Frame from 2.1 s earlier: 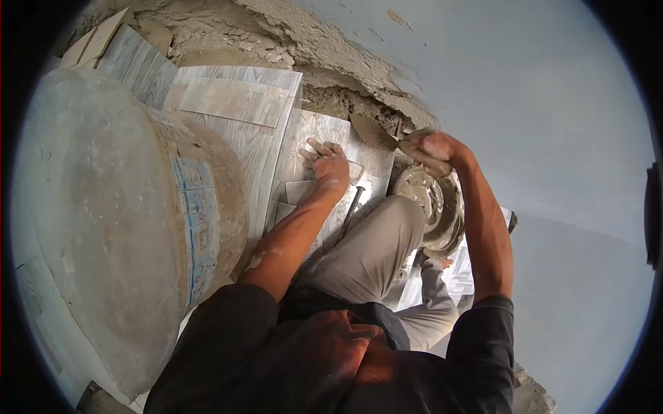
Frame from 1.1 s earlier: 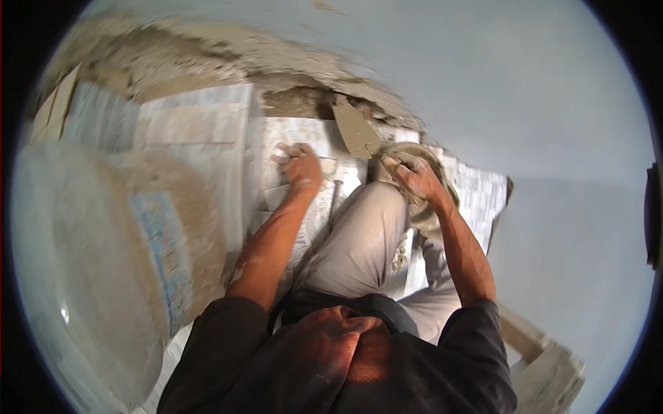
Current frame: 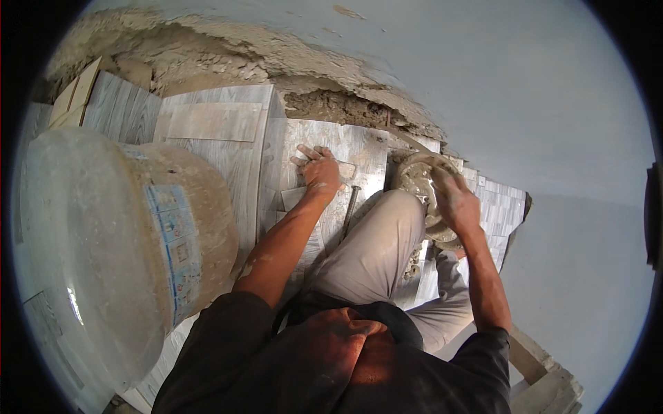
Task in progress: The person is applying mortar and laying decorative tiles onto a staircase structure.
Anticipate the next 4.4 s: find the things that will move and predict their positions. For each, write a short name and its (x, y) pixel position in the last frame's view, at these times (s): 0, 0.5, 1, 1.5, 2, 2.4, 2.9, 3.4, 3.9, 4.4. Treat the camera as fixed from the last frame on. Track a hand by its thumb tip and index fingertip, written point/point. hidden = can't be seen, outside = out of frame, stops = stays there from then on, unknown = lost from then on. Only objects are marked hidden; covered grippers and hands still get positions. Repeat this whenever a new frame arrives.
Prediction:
pointed steel trowel with wooden handle: (414, 145) (329, 101) (335, 105) (349, 110) (334, 102) (348, 117) (355, 114) (328, 103) (327, 102) (345, 105)
right hand: (442, 192)/(438, 171) (355, 134)/(344, 115) (374, 148)/(358, 121) (385, 155)/(369, 131) (373, 140)/(355, 117) (388, 144)/(372, 126) (384, 121)/(381, 118) (371, 114)/(352, 106) (356, 106)/(346, 99) (393, 135)/(378, 119)

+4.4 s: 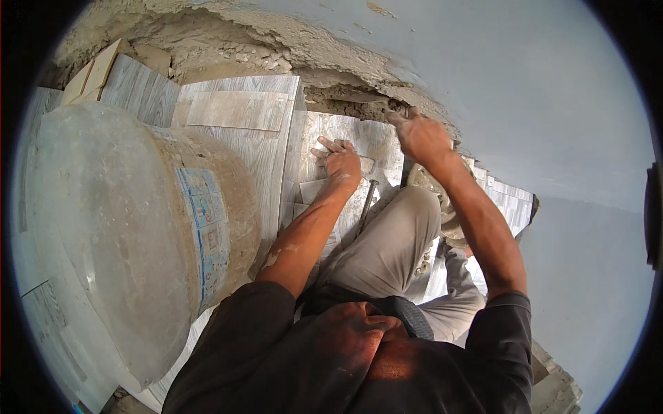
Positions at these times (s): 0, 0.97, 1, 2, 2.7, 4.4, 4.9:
pointed steel trowel with wooden handle: (365, 99) (336, 105) (333, 104) (388, 116) (418, 137) (465, 219) (459, 239)
left hand: (349, 168)/(342, 141) (357, 179)/(342, 138) (356, 179)/(341, 138) (354, 180)/(340, 141) (354, 179)/(339, 138) (325, 172)/(309, 138) (341, 177)/(324, 135)
right hand: (412, 131)/(397, 115) (389, 141)/(370, 119) (387, 140)/(367, 119) (426, 161)/(408, 137) (446, 167)/(435, 146) (468, 240)/(468, 246) (478, 252)/(485, 259)

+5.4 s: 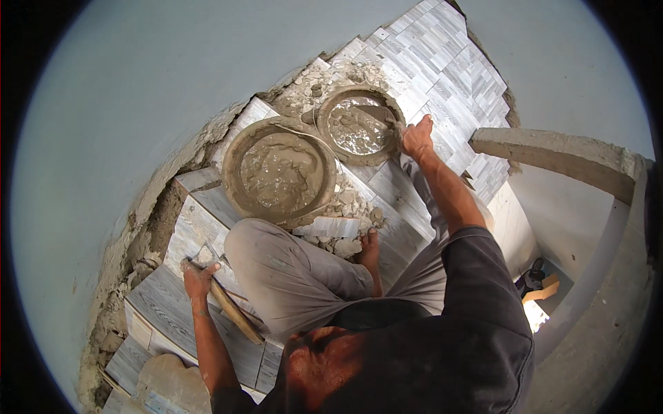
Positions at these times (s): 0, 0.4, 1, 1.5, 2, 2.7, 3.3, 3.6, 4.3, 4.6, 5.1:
pointed steel trowel with wooden handle: (381, 117) (365, 133) (382, 123) (296, 128) (165, 216) (153, 221) (148, 232) (162, 204) (163, 223) (156, 211) (165, 199)
left hand: (218, 266)/(185, 260) (215, 270)/(183, 265) (219, 263)/(189, 259) (232, 253)/(196, 246) (234, 247)/(198, 237) (232, 243)/(196, 236) (212, 244)/(198, 235) (224, 240)/(197, 233) (212, 244)/(198, 236) (212, 246)/(196, 238) (232, 246)/(195, 238)
right hand: (401, 136)/(404, 126) (383, 145)/(382, 142) (418, 139)/(415, 139) (341, 119)/(361, 112) (195, 198)/(171, 199) (176, 207)/(164, 203) (166, 215)/(153, 208) (180, 197)/(172, 186) (189, 211)/(174, 200) (187, 204)/(173, 192) (197, 198)/(186, 183)

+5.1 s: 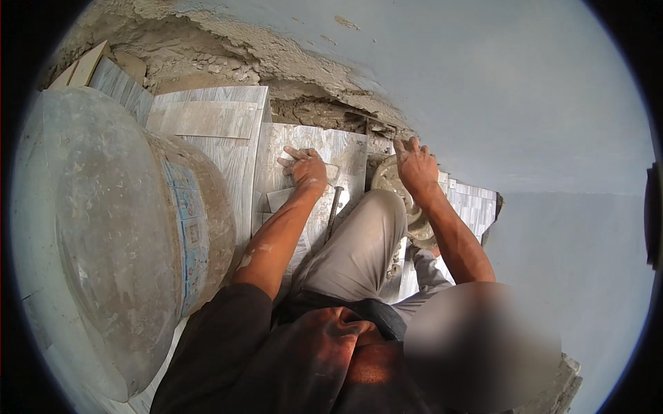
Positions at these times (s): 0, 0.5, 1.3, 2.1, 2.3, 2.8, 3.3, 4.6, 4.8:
pointed steel trowel with wooden handle: (375, 121) (380, 130) (364, 123) (391, 132) (390, 131) (385, 130) (394, 125) (366, 134) (359, 131)
right hand: (403, 156)/(399, 140) (404, 164)/(402, 147) (405, 144)/(396, 131) (427, 155)/(420, 144) (423, 154)/(419, 146) (421, 152)/(415, 144) (424, 148)/(419, 142) (393, 144)/(392, 143) (392, 145)/(389, 146)

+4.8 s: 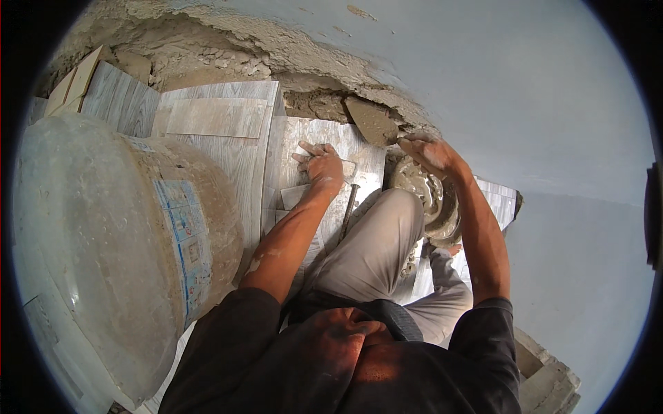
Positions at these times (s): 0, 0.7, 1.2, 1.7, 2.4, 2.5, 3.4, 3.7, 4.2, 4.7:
pointed steel trowel with wooden handle: (378, 127) (457, 184) (486, 195) (412, 128) (394, 108) (391, 116) (384, 116) (372, 112) (353, 114) (349, 113)
left hand: (328, 165)/(320, 145) (334, 183)/(314, 144) (331, 182)/(311, 144) (336, 184)/(317, 142) (338, 183)/(322, 142) (337, 183)/(323, 143) (334, 177)/(324, 144) (332, 174)/(323, 144) (334, 180)/(321, 145) (338, 185)/(322, 144)
right hand: (412, 144)/(409, 144) (474, 213)/(470, 204) (481, 226)/(485, 218) (439, 149)/(429, 137) (419, 115)/(421, 115) (415, 118)/(419, 117) (418, 134)/(412, 128) (418, 137)/(405, 128) (390, 143)/(381, 129) (386, 141)/(380, 127)

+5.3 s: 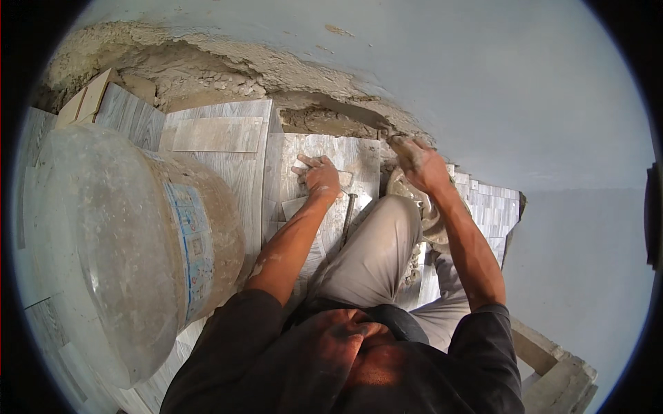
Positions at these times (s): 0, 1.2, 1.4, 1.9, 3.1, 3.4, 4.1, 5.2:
pointed steel trowel with wooden handle: (373, 120) (502, 251) (498, 243) (495, 239) (481, 233) (481, 236) (477, 233) (478, 227)
left hand: (339, 194)/(319, 156) (357, 171)/(361, 161) (355, 166)/(361, 159) (352, 164)/(361, 161) (405, 164)/(407, 139) (398, 174)/(401, 155) (392, 173)/(398, 155) (366, 167)/(363, 166)
right hand: (405, 159)/(399, 141) (488, 268)/(485, 265) (485, 263)/(482, 257) (486, 261)/(481, 254) (473, 258)/(469, 253) (473, 260)/(471, 255) (469, 257)/(468, 252) (463, 257)/(466, 251)

